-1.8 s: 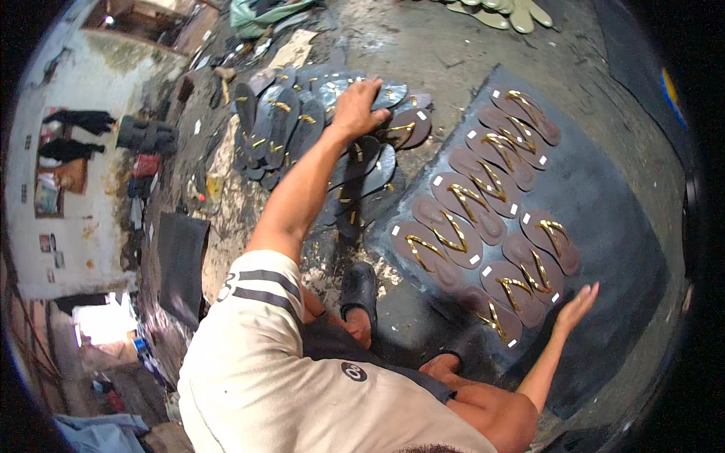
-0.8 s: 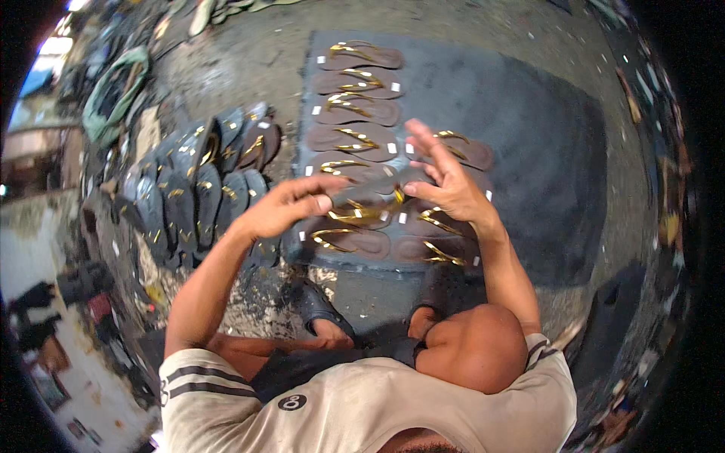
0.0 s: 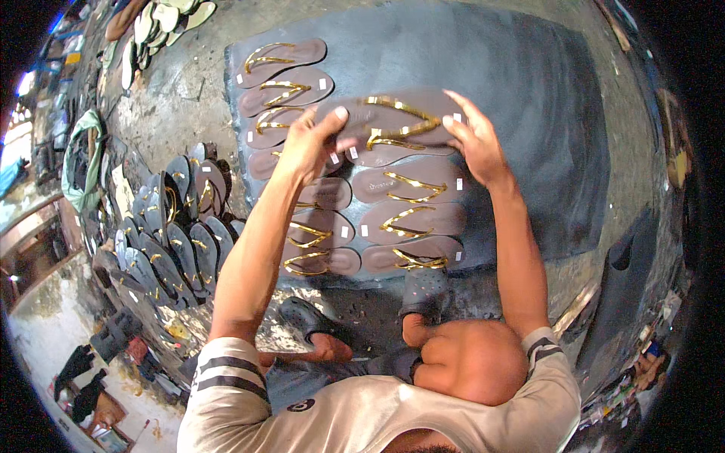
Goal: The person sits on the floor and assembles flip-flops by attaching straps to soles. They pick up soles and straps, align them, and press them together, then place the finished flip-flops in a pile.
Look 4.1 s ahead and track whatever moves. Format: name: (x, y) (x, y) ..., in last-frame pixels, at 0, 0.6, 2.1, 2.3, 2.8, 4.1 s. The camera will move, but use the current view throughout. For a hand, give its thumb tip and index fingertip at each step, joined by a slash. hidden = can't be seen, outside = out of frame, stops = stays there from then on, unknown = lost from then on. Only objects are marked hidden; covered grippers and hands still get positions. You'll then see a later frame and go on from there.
brown flip-flop with gold strap: (397, 120) (396, 96) (398, 102) stops
brown flip-flop with gold strap: (210, 188) (210, 188) (210, 188) (210, 188) (210, 188) (334, 201)
left hand: (340, 115)/(344, 111) (338, 105)/(334, 105) (183, 268)/(157, 272) (170, 279)/(145, 285) (140, 232)/(125, 225) (306, 176)/(329, 156)
right hand: (449, 120)/(445, 99) (441, 93)/(440, 74) (474, 109)/(477, 92) (476, 111)/(480, 91) (515, 116)/(523, 94) (351, 188)/(341, 148)

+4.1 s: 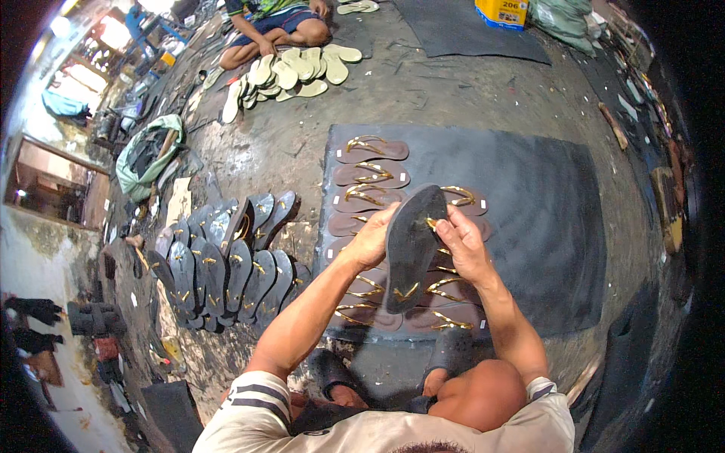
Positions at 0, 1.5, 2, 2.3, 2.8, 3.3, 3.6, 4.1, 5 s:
brown flip-flop with gold strap: (412, 247) (453, 170) (450, 178) (450, 173) stops
brown flip-flop with gold strap: (213, 275) (213, 275) (213, 275) (213, 275) (211, 267) (281, 227) (392, 249) (418, 231) (414, 172)
left hand: (409, 216)/(422, 211) (411, 176)/(403, 172) (408, 182)/(403, 177) (431, 180)/(421, 170) (229, 263)/(200, 263) (295, 253)/(260, 227) (401, 254)/(374, 219) (395, 251)/(390, 233) (423, 211)/(402, 183)
right hand: (440, 224)/(431, 207) (482, 168)/(489, 158) (477, 181)/(487, 168) (476, 184)/(477, 173) (492, 215)/(493, 204) (426, 207)/(425, 194) (404, 230)/(403, 222) (440, 202)/(436, 192) (460, 192)/(431, 194)

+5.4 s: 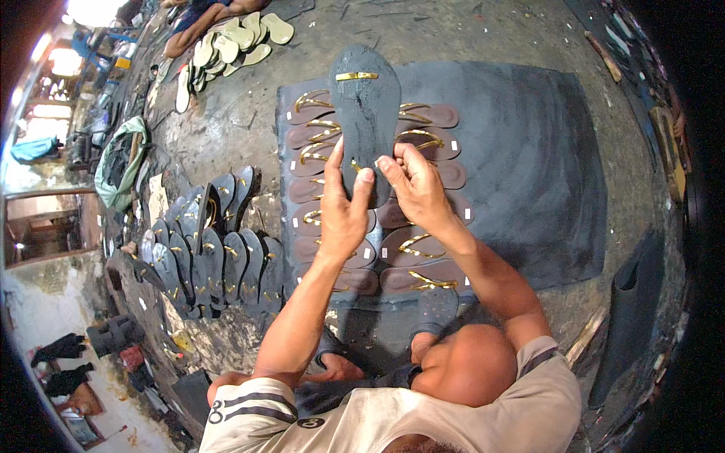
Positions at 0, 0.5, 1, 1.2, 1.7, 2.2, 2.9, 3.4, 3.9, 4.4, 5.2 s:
brown flip-flop with gold strap: (365, 122) (397, 164) (396, 163) (396, 178) (393, 214) (400, 204) (394, 188) (392, 204) (397, 203) (395, 194) (400, 110)
left hand: (368, 172)/(341, 139) (307, 162)/(364, 159) (344, 181)/(350, 177) (324, 187)/(363, 179) (354, 226)/(376, 208) (341, 223)/(364, 206) (355, 230)/(361, 209) (346, 231)/(363, 215) (340, 226)/(362, 213) (363, 231)/(368, 217) (360, 108)/(354, 99)
right hand: (382, 163)/(385, 152) (445, 141)/(441, 132) (425, 160)/(433, 125) (431, 163)/(429, 131) (426, 177)/(412, 137) (426, 171)/(421, 129) (417, 152)/(418, 123) (416, 163)/(408, 123) (417, 163)/(413, 121) (422, 144)/(422, 117) (452, 121)/(456, 99)

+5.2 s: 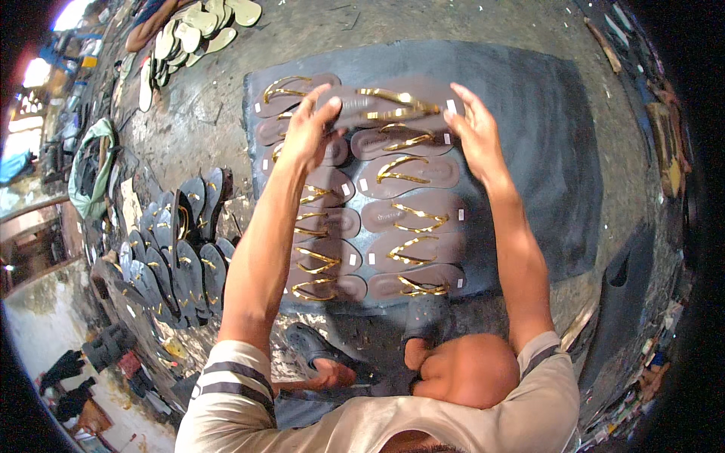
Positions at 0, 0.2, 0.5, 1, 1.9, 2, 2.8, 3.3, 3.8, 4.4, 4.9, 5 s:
brown flip-flop with gold strap: (389, 105) (385, 72) (391, 78) (399, 73) (374, 79) stops
brown flip-flop with gold strap: (189, 277) (189, 277) (189, 277) (189, 277) (189, 277) (189, 277) (171, 282) (366, 168) (487, 141) (494, 217) (496, 266) (496, 267)
left hand: (338, 101)/(331, 88) (336, 73)/(327, 70) (344, 85)/(336, 84) (364, 94)/(366, 70) (184, 279)/(181, 267) (174, 291)/(170, 280) (200, 311)/(183, 306) (368, 297)/(329, 228) (477, 210)/(455, 176) (457, 256)/(457, 234) (459, 266)/(445, 254) (453, 271)/(443, 263)
right hand: (448, 115)/(452, 88) (428, 76)/(433, 58) (426, 79)/(429, 64) (426, 91)/(424, 74) (464, 195)/(468, 176) (468, 187)/(470, 171) (357, 209)/(342, 184) (384, 248)/(366, 230) (500, 188)/(479, 163) (546, 198)/(544, 167) (532, 269)/(531, 250) (529, 272)/(527, 253)

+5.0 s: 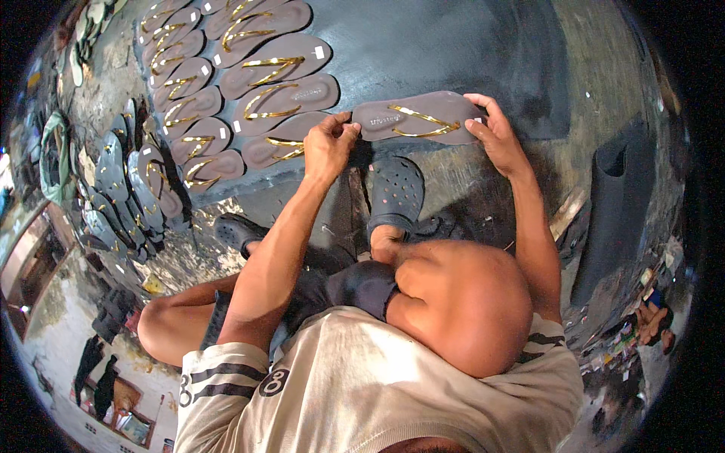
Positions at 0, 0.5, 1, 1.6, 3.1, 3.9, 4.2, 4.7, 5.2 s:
dark-soled flip-flop with gold strap: hidden hidden hidden hidden (186, 121) (193, 165) stops
brown flip-flop with gold strap: (161, 183) (161, 183) (161, 183) (161, 183) (247, 27) (204, 61) stops
left hand: (357, 127)/(347, 121) (358, 128)/(346, 130) (381, 134)/(395, 102) (389, 125)/(390, 93) (195, 154)/(198, 152) (141, 223)/(137, 222) (131, 242)/(127, 252) (139, 242)/(146, 248) (181, 212)/(185, 212)
right hand: (468, 124)/(464, 101) (457, 118)/(457, 97) (461, 122)/(462, 89) (424, 108)/(433, 67) outside (246, 54)/(242, 43) (264, 45)/(254, 33) (212, 33)/(206, 27) (156, 118)/(152, 110)

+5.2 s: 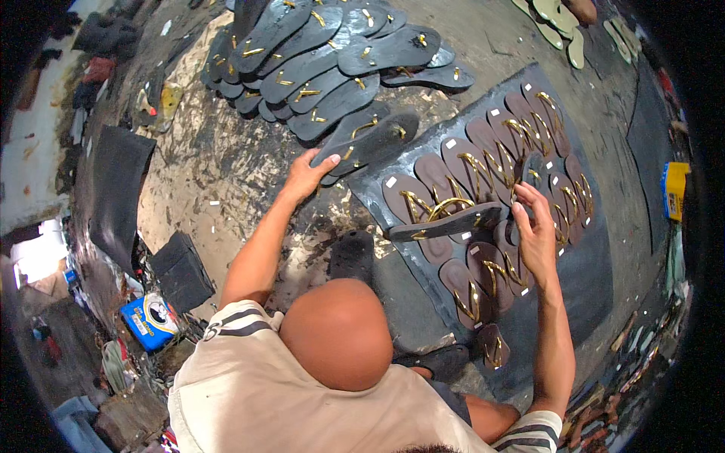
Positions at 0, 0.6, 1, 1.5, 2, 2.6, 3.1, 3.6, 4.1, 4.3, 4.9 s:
brown flip-flop with gold strap: (531, 174) (531, 174) (531, 174) (531, 174) (531, 174) (531, 174) (531, 174) (521, 184) (547, 337) (544, 324) (534, 317)
brown flip-flop with gold strap: (368, 143) (448, 136) (472, 126) (555, 196) (578, 267) (512, 325) (503, 320) stops
brown flip-flop with gold strap: (351, 130) (395, 124) (409, 106) (449, 111) stops
left hand: (335, 160)/(323, 152) (389, 169)/(392, 161) (402, 149)/(412, 153) (534, 219)/(531, 149) (611, 260)/(603, 238) (502, 309)/(497, 299) (496, 303)/(495, 293) (517, 211)/(500, 182) (547, 305)/(536, 305) (536, 292)/(529, 283) (524, 286)/(534, 279)
right hand: (518, 206)/(519, 189) (441, 154)/(440, 158) (485, 133)/(489, 139) (602, 200)/(594, 190) (580, 345)/(599, 326) (524, 348)/(532, 340) (515, 344)/(528, 340) (540, 342)/(550, 346) (555, 350)/(565, 341) (546, 342)/(553, 335) (531, 328)/(546, 325)

